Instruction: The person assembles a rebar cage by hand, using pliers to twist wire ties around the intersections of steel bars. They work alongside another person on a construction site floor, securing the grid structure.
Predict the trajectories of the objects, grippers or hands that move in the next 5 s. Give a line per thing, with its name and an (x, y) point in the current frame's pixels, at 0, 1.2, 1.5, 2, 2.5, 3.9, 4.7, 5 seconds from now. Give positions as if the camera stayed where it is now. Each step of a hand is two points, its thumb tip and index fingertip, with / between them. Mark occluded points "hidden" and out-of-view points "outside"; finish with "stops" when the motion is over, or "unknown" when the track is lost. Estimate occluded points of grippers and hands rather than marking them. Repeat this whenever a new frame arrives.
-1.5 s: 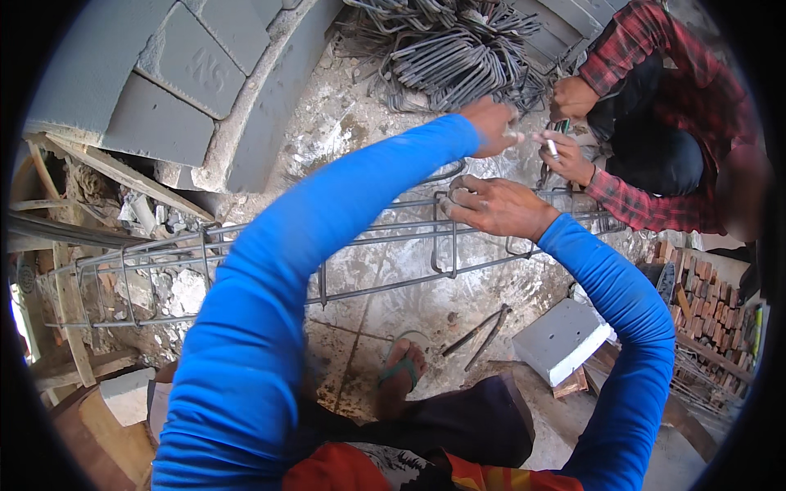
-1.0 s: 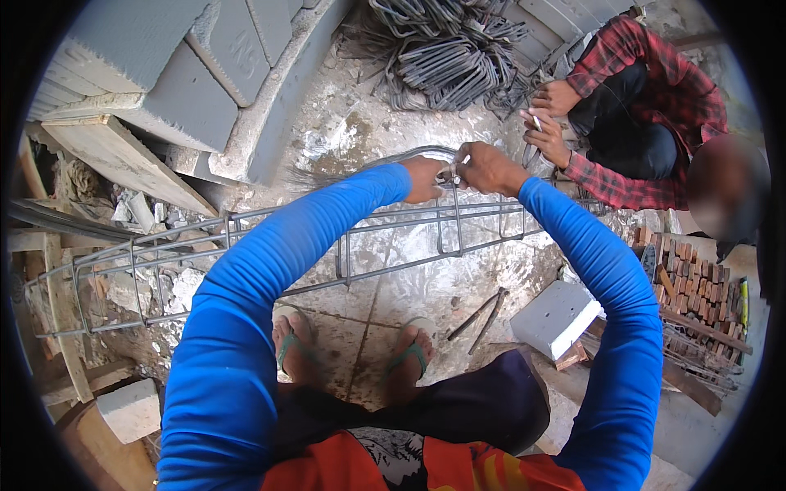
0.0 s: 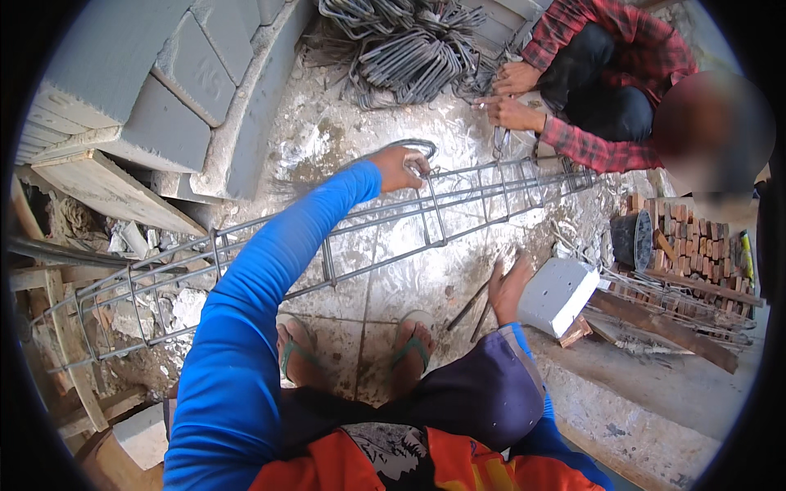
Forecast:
steel pincer pliers: (476, 307) (463, 148) (463, 148) (467, 150) (458, 153) (471, 187) (478, 191) (451, 165)
left hand: (432, 188)/(434, 172) (430, 188)/(434, 177) (432, 189)/(436, 179) (434, 191)/(438, 181) (436, 191)/(439, 180) (433, 199)/(437, 187) stops
right hand: (500, 265)/(522, 254) (497, 144)/(456, 145) (500, 137)/(462, 138) (507, 139)/(464, 140) (508, 138)/(469, 135) (489, 172)/(509, 198) (506, 204)/(519, 203) (494, 147)/(464, 130)

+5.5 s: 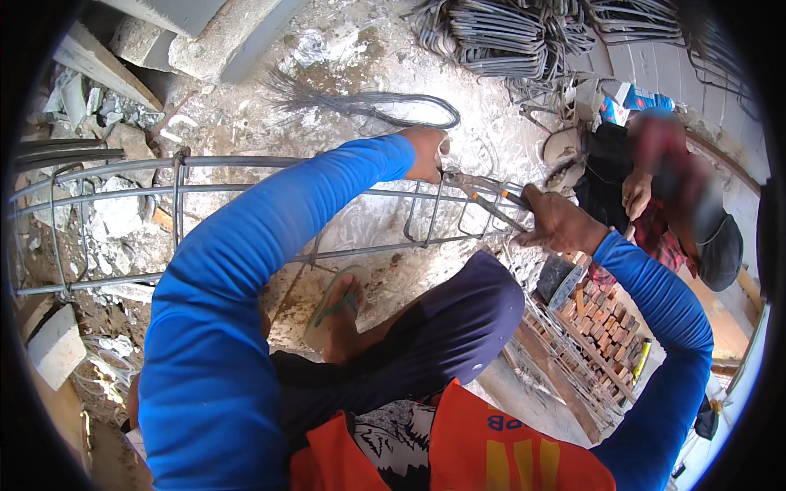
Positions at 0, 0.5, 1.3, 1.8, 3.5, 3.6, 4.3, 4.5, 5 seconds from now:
steel pincer pliers: (485, 196) (482, 204) (492, 197) (498, 176) (404, 289) stops
left hand: (434, 180)/(442, 151) (432, 185)/(441, 155) (432, 179)/(445, 146) (431, 178)/(446, 153) (433, 178)/(435, 162) (433, 177)/(435, 160) (435, 178)/(434, 163) (434, 176)/(436, 162) (423, 181)/(429, 171)
right hand: (518, 233)/(524, 201) (511, 213)/(514, 240) (526, 205)/(518, 221) (534, 194)/(541, 160) (463, 174)/(472, 164) (462, 164)/(469, 157) (432, 164)/(434, 149) (434, 152)/(439, 140) (462, 148)/(469, 136)

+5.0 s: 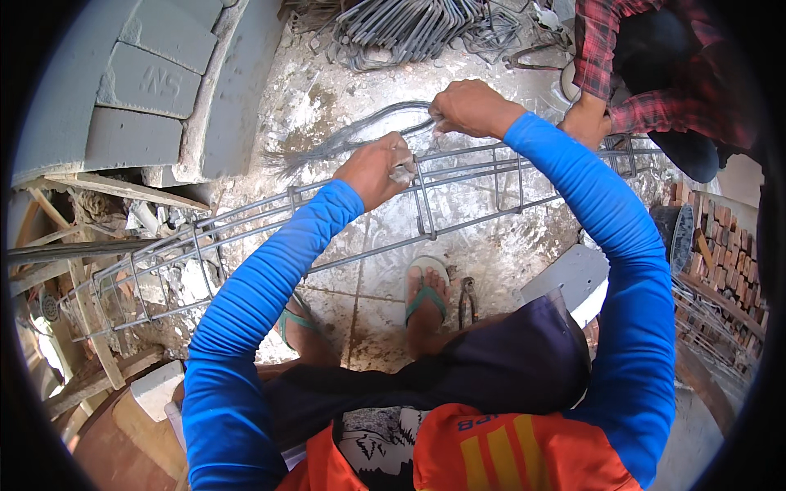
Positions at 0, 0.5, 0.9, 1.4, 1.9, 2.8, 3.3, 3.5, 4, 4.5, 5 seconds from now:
short piece of tie wire: (418, 130) (416, 128) (420, 128) (461, 61) (467, 62) (412, 71) (435, 48) (388, 77) (420, 82) (400, 133) (408, 137)
left hand: (408, 181)/(409, 169) (412, 140)/(410, 151) (418, 148)/(404, 152) (436, 73)/(439, 68) (438, 47)/(439, 53) (369, 55)/(370, 53) (367, 59)/(368, 61) (355, 52)/(363, 64) (398, 64)/(427, 72) (398, 134)/(387, 145) (413, 151)/(403, 166)
right hand: (440, 132)/(444, 118) (437, 130)/(446, 121) (435, 140)/(443, 130) (488, 50)/(499, 45) (492, 69)/(502, 59) (448, 90)/(448, 112) (474, 30)/(465, 72) (414, 90)/(424, 131) (411, 107)/(435, 64) (484, 185)/(468, 173) (460, 172)/(452, 162)

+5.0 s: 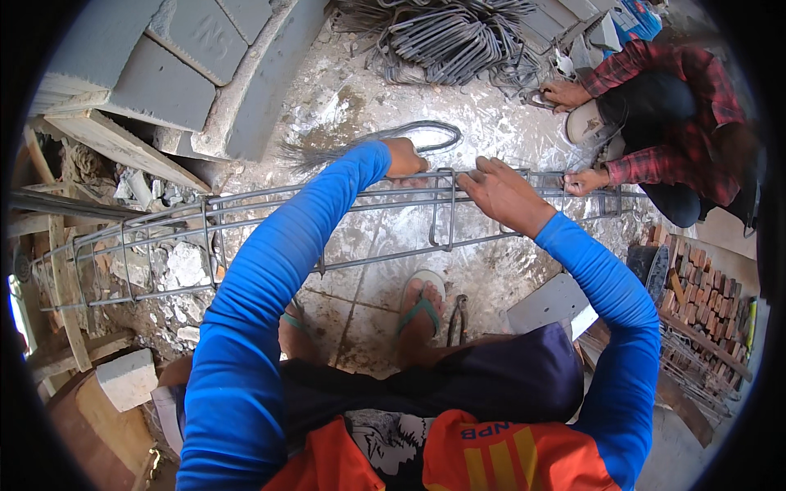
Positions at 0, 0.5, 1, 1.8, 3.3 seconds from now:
short piece of tie wire: (432, 154) (442, 159) (452, 164) (460, 174) (457, 162)
left hand: (434, 168)/(419, 180) (445, 166)/(434, 172) (459, 183)/(459, 168) (458, 175)/(453, 166) (454, 178)/(443, 171)
right hand: (478, 194)/(470, 184) (476, 179)/(465, 164) (477, 172)/(462, 157) (485, 192)/(475, 181) (462, 158)/(465, 137)

